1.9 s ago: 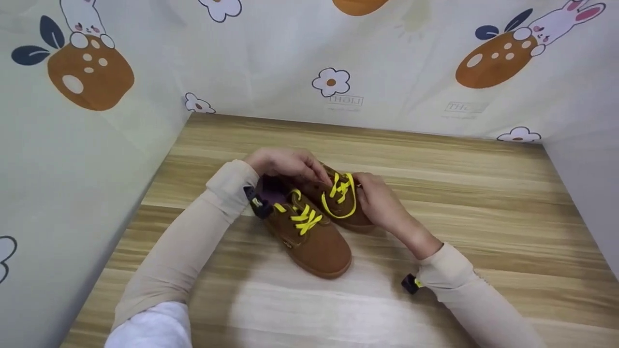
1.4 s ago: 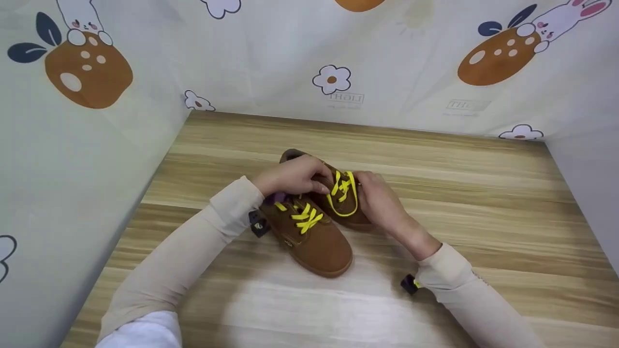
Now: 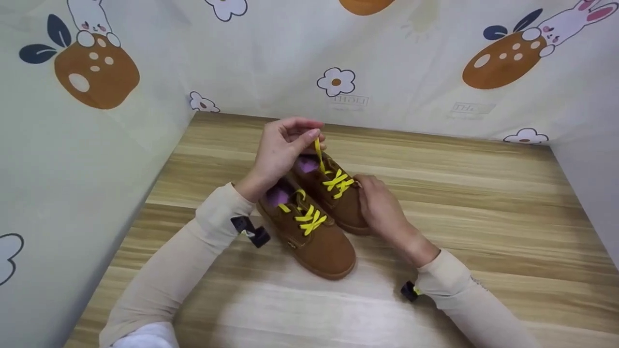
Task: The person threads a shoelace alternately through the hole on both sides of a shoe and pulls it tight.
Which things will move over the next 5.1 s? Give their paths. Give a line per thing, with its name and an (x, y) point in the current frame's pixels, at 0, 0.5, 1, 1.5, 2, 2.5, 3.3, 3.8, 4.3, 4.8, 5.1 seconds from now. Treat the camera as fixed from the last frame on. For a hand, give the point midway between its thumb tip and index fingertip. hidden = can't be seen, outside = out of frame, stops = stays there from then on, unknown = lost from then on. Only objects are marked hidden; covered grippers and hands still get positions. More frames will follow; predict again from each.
left hand: (317, 131) (313, 120) (316, 121) (312, 122) (313, 123) (324, 137) (324, 171) (331, 165) (332, 166) stops
right hand: (350, 186) (341, 201) (342, 203) (343, 203) (343, 203) (341, 203) (328, 174) (333, 170) stops

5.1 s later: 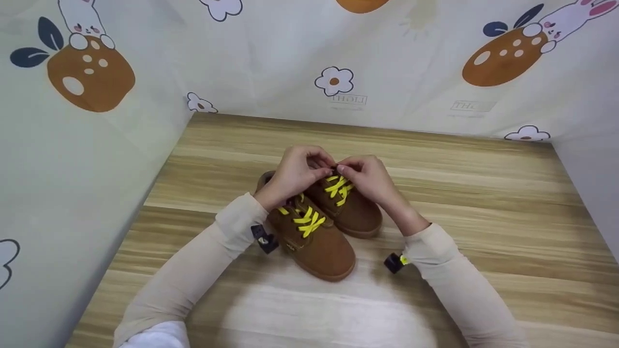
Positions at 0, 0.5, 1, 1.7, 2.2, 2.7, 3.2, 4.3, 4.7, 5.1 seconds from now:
left hand: (329, 170) (330, 170) (332, 167) (317, 143) (305, 168) (312, 180) (307, 185) (302, 178) (313, 160) (317, 164)
right hand: (333, 170) (333, 169) (340, 151) (332, 198) (332, 197) (330, 197) (331, 197) (333, 195) (334, 190) (322, 164)

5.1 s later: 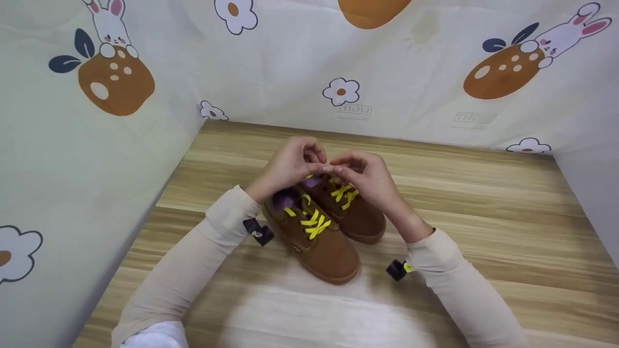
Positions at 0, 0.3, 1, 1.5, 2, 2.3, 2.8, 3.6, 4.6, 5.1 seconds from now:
left hand: (324, 169) (319, 190) stops
right hand: (329, 168) (331, 182) (325, 182) stops

